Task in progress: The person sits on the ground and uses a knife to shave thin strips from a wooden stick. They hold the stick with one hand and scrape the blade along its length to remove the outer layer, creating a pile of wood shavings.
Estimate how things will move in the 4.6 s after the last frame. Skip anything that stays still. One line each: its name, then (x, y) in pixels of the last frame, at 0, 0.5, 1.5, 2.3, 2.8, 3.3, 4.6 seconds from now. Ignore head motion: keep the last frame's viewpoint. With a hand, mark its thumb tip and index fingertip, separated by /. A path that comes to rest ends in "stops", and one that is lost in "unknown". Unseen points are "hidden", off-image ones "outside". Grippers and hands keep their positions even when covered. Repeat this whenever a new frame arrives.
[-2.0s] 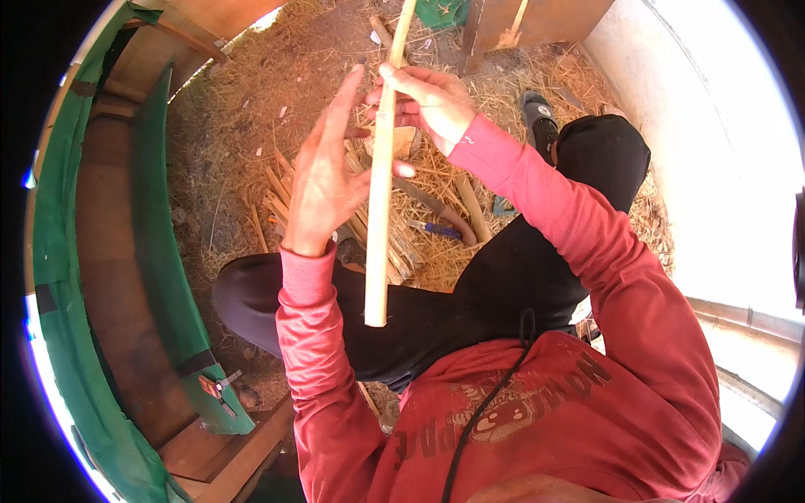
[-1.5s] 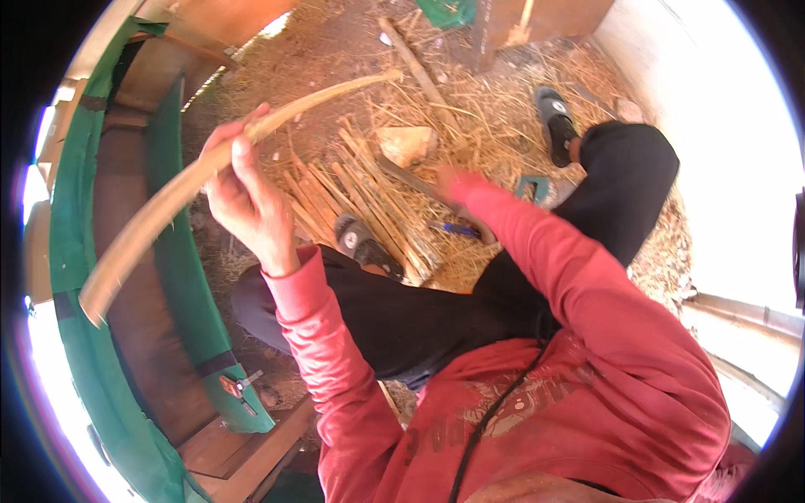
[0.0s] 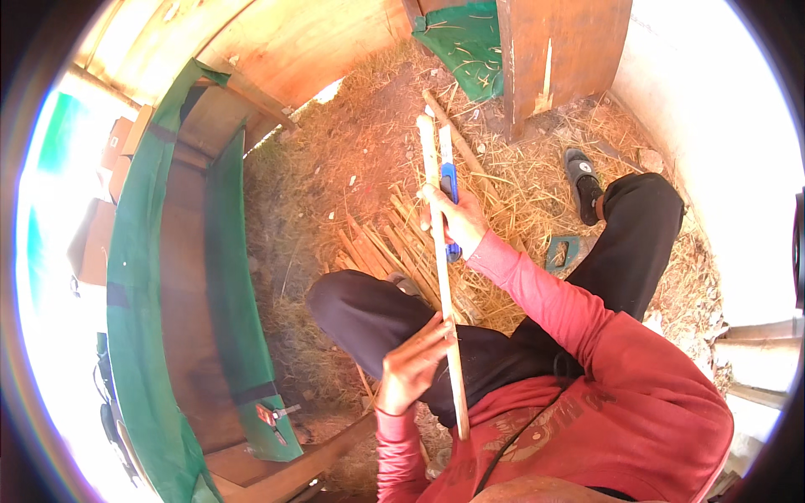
long pale wooden stick: (443, 277) (405, 246) (417, 275) (426, 266) (433, 253) (450, 273) (416, 278)
blue utility knife: (449, 195) (411, 123) (511, 78) (434, 156) (443, 130) (467, 110) (424, 216)
left hand: (446, 351)/(449, 337) (395, 204)/(418, 207) (399, 241)/(422, 267) (406, 239)/(431, 269) (418, 226)/(441, 260) (434, 240)/(454, 271) (394, 255)/(418, 286)
right hand: (426, 188)/(420, 196) (417, 139)/(428, 137) (504, 89)/(522, 85) (433, 173)/(453, 154) (439, 143)/(459, 121) (462, 82)/(472, 118) (425, 231)/(433, 207)

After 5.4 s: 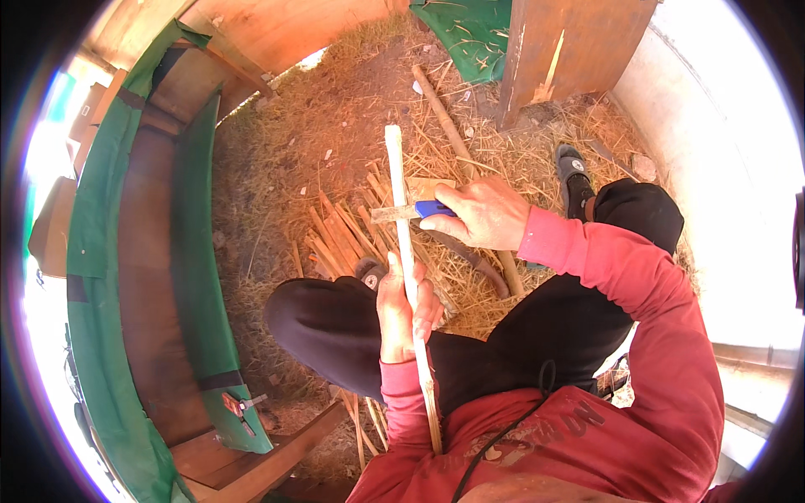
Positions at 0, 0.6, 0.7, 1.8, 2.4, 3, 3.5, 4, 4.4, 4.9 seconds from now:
long pale wooden stick: (411, 287) (411, 297) (414, 298) (416, 297) (403, 296) (400, 293) (398, 297) (405, 295) (408, 289) (427, 288)
blue utility knife: (430, 209) (428, 163) (436, 170) (441, 123) (456, 106) (410, 225) (422, 207) (437, 157) (441, 179) (448, 153)
left hand: (386, 256)/(415, 278) (390, 257)/(414, 273) (391, 259)/(414, 274) (394, 260)/(419, 277) (380, 262)/(413, 270) (379, 267)/(397, 289) (379, 270)/(410, 271) (398, 275)/(421, 262) (395, 269)/(422, 255) (423, 265)/(445, 259)
right hand: (427, 229)/(450, 205) (422, 178)/(447, 164) (423, 170)/(443, 178) (411, 151)/(427, 132) (447, 109)/(470, 106) (414, 239)/(420, 207) (420, 223)/(441, 202) (436, 170)/(443, 136) (422, 183)/(437, 190) (445, 160)/(462, 137)

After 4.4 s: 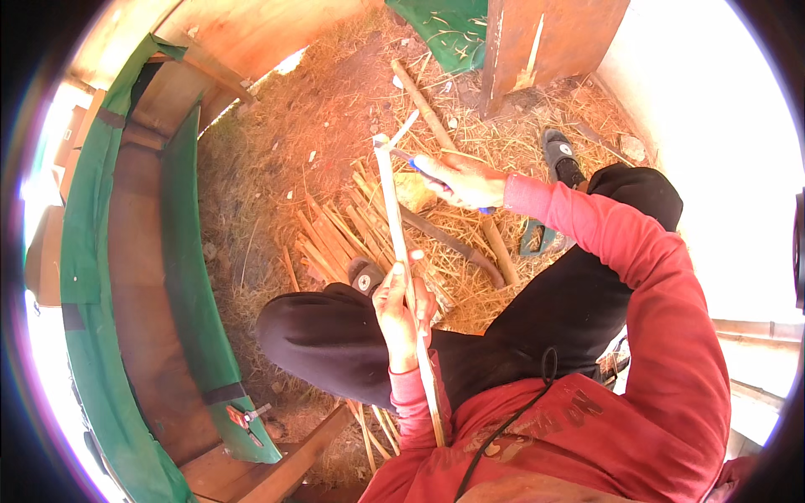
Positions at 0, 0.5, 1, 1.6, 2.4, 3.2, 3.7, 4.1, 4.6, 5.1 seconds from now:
long pale wooden stick: (407, 287) (427, 285) (444, 303) (430, 287) (425, 282) (384, 298) (436, 276) (445, 283) (431, 281) (401, 290)
blue utility knife: (431, 175) (436, 148) (461, 171) (440, 212) (445, 234) (515, 91) (449, 175) (474, 171) (446, 232) (526, 86)
left hand: (393, 268)/(419, 252) (421, 262)/(442, 255) (441, 260)/(456, 258) (435, 255)/(433, 241) (421, 267)/(441, 261) (366, 283)/(389, 272) (429, 260)/(452, 259) (436, 265)/(459, 263) (410, 260)/(441, 269) (386, 275)/(413, 283)
right hand: (413, 180)/(427, 186) (433, 155)/(449, 132) (458, 174)/(462, 179) (441, 225)/(451, 205) (444, 249)/(449, 219) (507, 108)/(522, 112) (449, 187)/(469, 163) (465, 157)/(493, 187) (446, 246)/(460, 217) (515, 97)/(524, 98)

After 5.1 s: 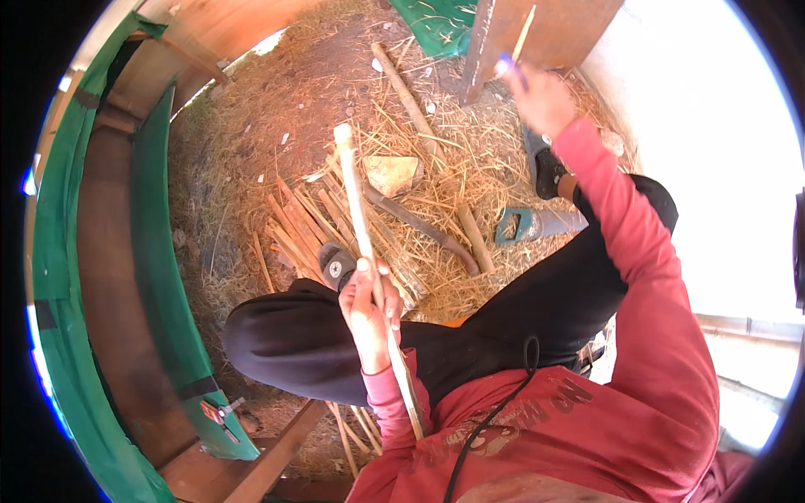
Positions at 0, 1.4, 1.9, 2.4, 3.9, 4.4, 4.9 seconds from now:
long pale wooden stick: (374, 279) (395, 244) (400, 250) (392, 245) (405, 251) (395, 245) (406, 240)
blue utility knife: (513, 68) (423, 200) (435, 111) (420, 203) (436, 127) (421, 199) (426, 159)
left hand: (358, 263)/(387, 271) (407, 234)/(404, 218) (403, 237)/(416, 227) (397, 235)/(408, 233) (399, 239)/(415, 227) (383, 237)/(411, 231) (391, 237)/(423, 237)
right hand: (501, 78)/(510, 81) (417, 219)/(428, 190) (428, 139)/(446, 121) (416, 221)/(428, 192) (420, 125)/(429, 122) (420, 216)/(430, 189) (421, 179)/(430, 152)

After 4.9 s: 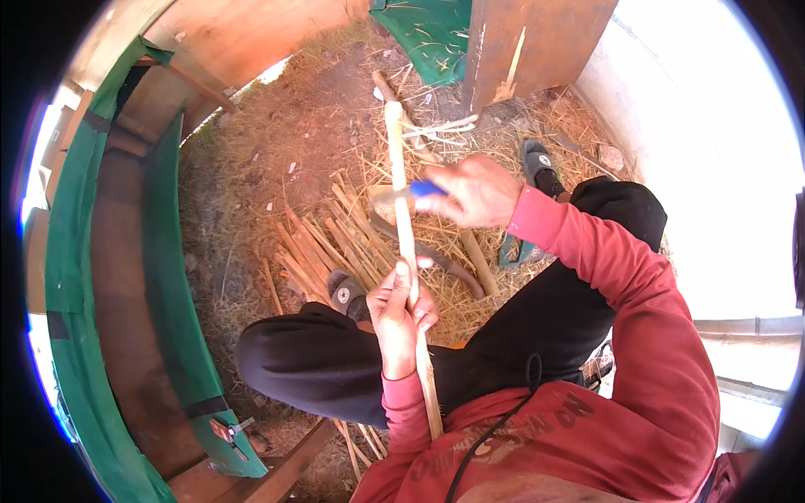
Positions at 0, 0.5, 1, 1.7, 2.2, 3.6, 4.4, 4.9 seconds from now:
long pale wooden stick: (409, 267) (392, 278) (410, 284) (411, 293) (373, 270) (388, 274) (379, 282) (398, 290)
blue utility knife: (426, 189) (402, 199) (436, 180) (431, 186) (420, 200) (410, 214) (412, 226) (416, 170)
left hand: (395, 264)/(425, 263) (382, 268)/(405, 264) (397, 268)/(418, 264) (409, 265)/(420, 258) (378, 257)/(367, 235) (376, 264)/(401, 259) (365, 274)/(393, 275) (388, 278)/(412, 281)
right hand: (421, 208)/(430, 182) (402, 207)/(428, 181) (411, 166)/(432, 196) (417, 176)/(427, 188) (414, 221)/(424, 203) (406, 232)/(417, 203) (408, 241)/(425, 228) (409, 185)/(433, 168)

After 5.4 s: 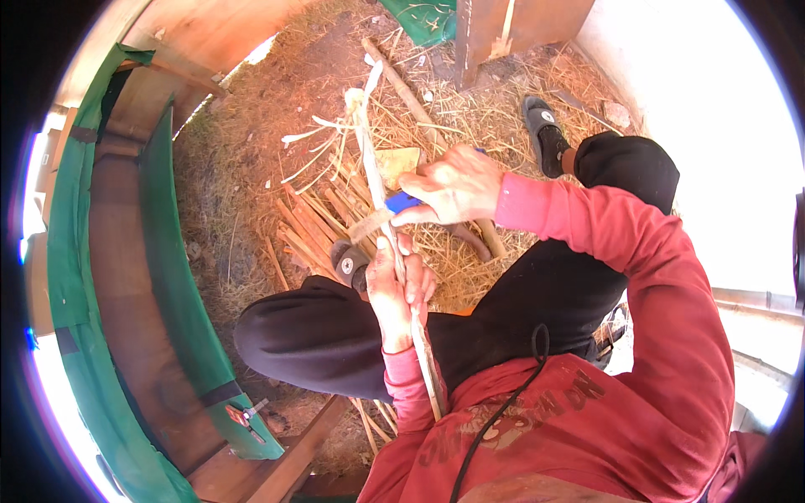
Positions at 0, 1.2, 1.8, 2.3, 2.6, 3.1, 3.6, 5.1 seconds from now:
long pale wooden stick: (394, 254) (387, 262) (409, 251) (382, 259) (381, 257) (377, 258) (388, 255) (372, 245)
blue utility knife: (404, 201) (414, 155) (428, 139) (411, 132) (400, 181) (419, 106) (406, 137) (372, 152)
left hand: (375, 240)/(404, 243) (369, 245)/(400, 244) (398, 247)/(430, 252) (358, 251)/(397, 221) (364, 247)/(408, 224) (356, 254)/(408, 229) (360, 278)/(398, 222) (390, 263)/(392, 239)
right hand: (405, 220)/(417, 188) (404, 165)/(424, 150) (404, 123)/(434, 154) (403, 149)/(412, 142) (399, 198)/(413, 172) (413, 125)/(423, 115) (404, 157)/(420, 140) (402, 121)/(413, 107)

